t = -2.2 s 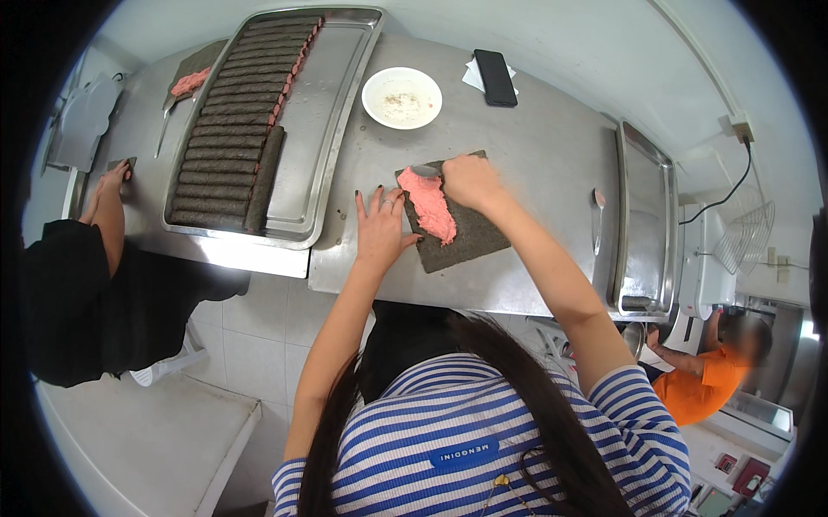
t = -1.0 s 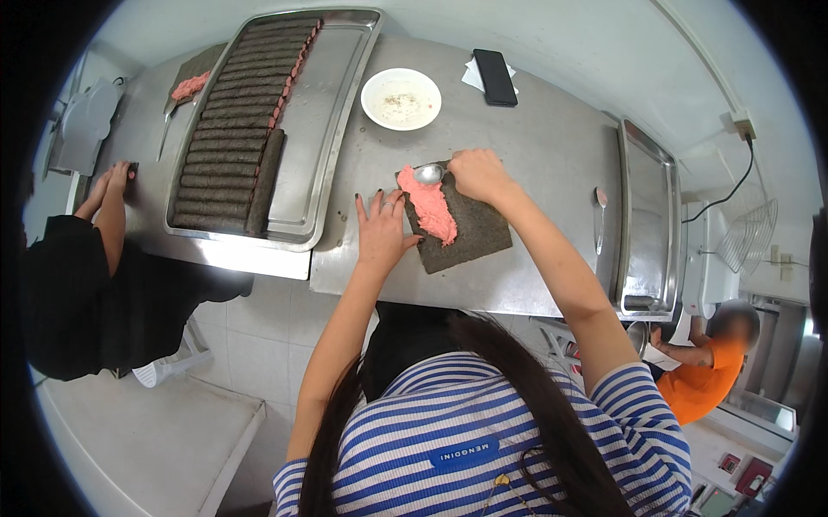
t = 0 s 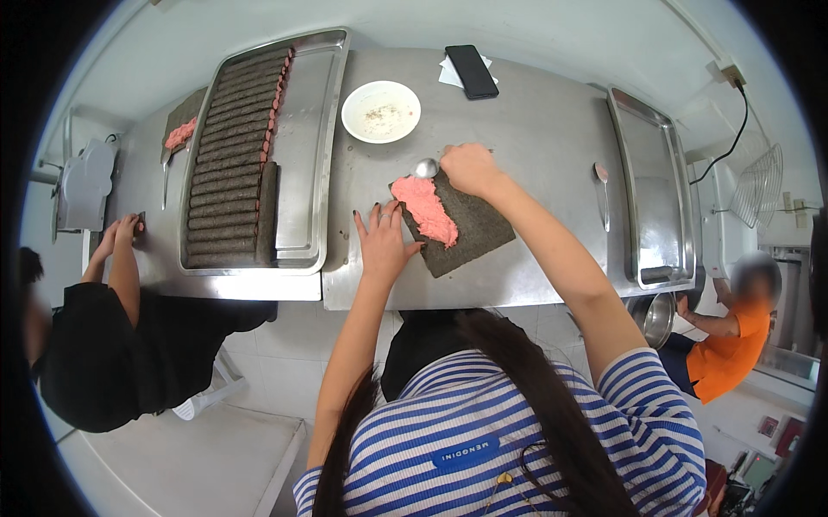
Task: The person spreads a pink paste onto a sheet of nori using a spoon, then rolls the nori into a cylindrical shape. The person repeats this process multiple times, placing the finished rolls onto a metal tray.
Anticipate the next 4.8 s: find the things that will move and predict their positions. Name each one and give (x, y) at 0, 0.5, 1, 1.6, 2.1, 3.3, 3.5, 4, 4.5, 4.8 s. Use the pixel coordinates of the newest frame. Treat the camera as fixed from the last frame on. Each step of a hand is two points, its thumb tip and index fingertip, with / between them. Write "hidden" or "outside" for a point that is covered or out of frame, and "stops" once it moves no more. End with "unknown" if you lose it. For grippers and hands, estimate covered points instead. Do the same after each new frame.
metal spoon: (432, 165) (427, 190) (444, 227) (448, 225) (450, 240) (463, 248) (463, 258) (439, 229) (428, 207) (433, 221)
right hand: (455, 172)/(454, 170) (450, 189)/(450, 186) (465, 228)/(469, 224) (468, 234)/(473, 232) (469, 252)/(474, 251) (490, 257)/(486, 254) (491, 257)/(488, 255) (464, 238)/(463, 234) (448, 224)/(450, 219) (456, 231)/(456, 228)

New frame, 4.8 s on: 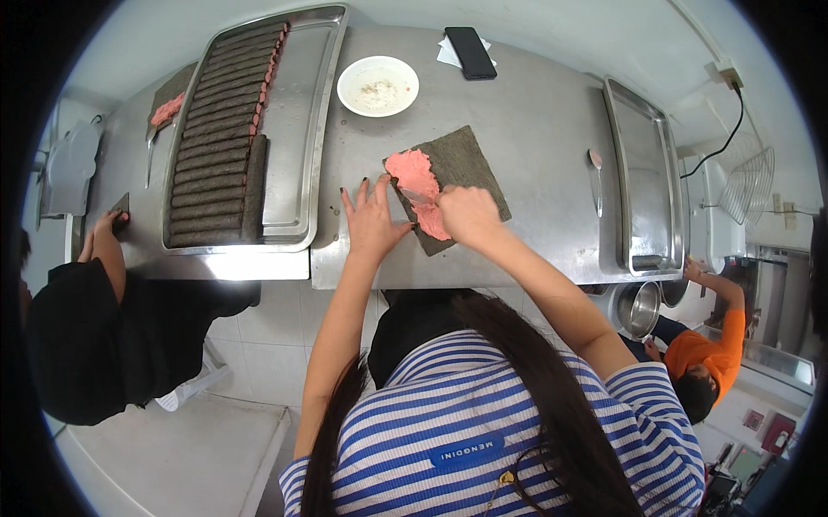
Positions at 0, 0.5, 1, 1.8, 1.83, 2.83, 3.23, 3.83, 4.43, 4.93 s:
metal spoon: (427, 198) (422, 177) (414, 165) (441, 217) (438, 212) (450, 238) (465, 237) (448, 203) (456, 239) (470, 225)
right hand: (450, 209)/(450, 206) (443, 173)/(444, 170) (432, 165)/(434, 161) (465, 216)/(468, 216) (465, 216)/(467, 215) (472, 248)/(476, 246) (488, 240)/(486, 235) (473, 208)/(471, 210) (485, 240)/(481, 236) (495, 233)/(488, 226)

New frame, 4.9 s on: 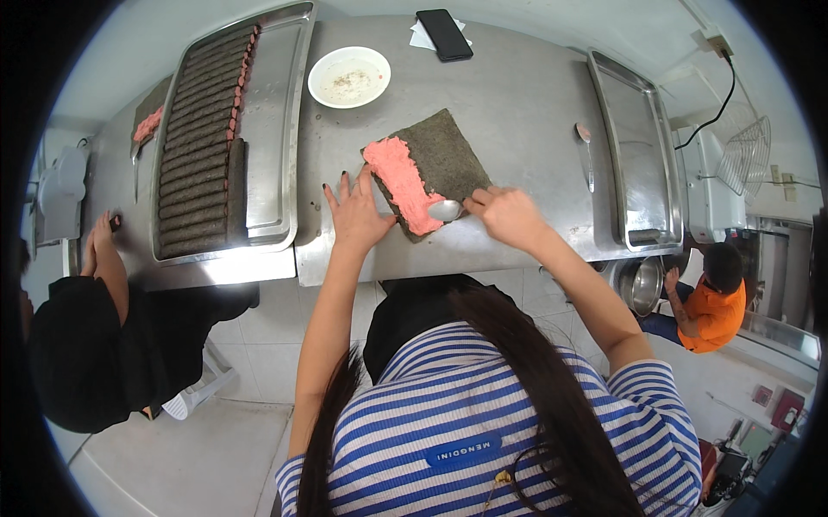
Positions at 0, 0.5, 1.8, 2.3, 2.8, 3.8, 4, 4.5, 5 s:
metal spoon: (454, 209) (442, 230) (431, 219) (421, 185) (410, 151) (395, 152) (398, 146) (425, 129) (426, 162)
right hand: (480, 215)/(474, 208) (468, 235)/(467, 229) (458, 220)/(450, 213) (450, 186)/(444, 185) (434, 150)/(431, 148) (416, 152)/(414, 148) (418, 147)/(418, 142) (439, 129)/(438, 128) (452, 167)/(440, 163)

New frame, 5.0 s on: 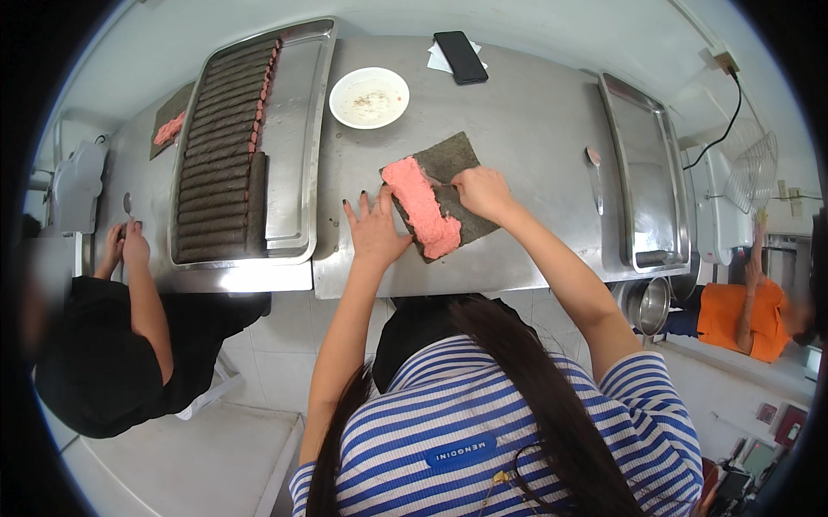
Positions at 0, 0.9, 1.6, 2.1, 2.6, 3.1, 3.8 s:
metal spoon: (441, 184) (459, 241) (439, 189) (446, 215) (421, 190) (429, 215) (457, 233)
left hand: (408, 238)/(386, 187) (408, 236)/(384, 185) (407, 237)/(385, 187) (408, 237)/(384, 186) (408, 236)/(377, 185) (391, 238)/(363, 184) (405, 247)/(375, 194)
right hand: (465, 189)/(455, 185) (475, 264)/(472, 249) (468, 200)/(461, 196) (468, 219)/(469, 217) (438, 198)/(436, 192) (452, 224)/(439, 219) (486, 238)/(470, 231)

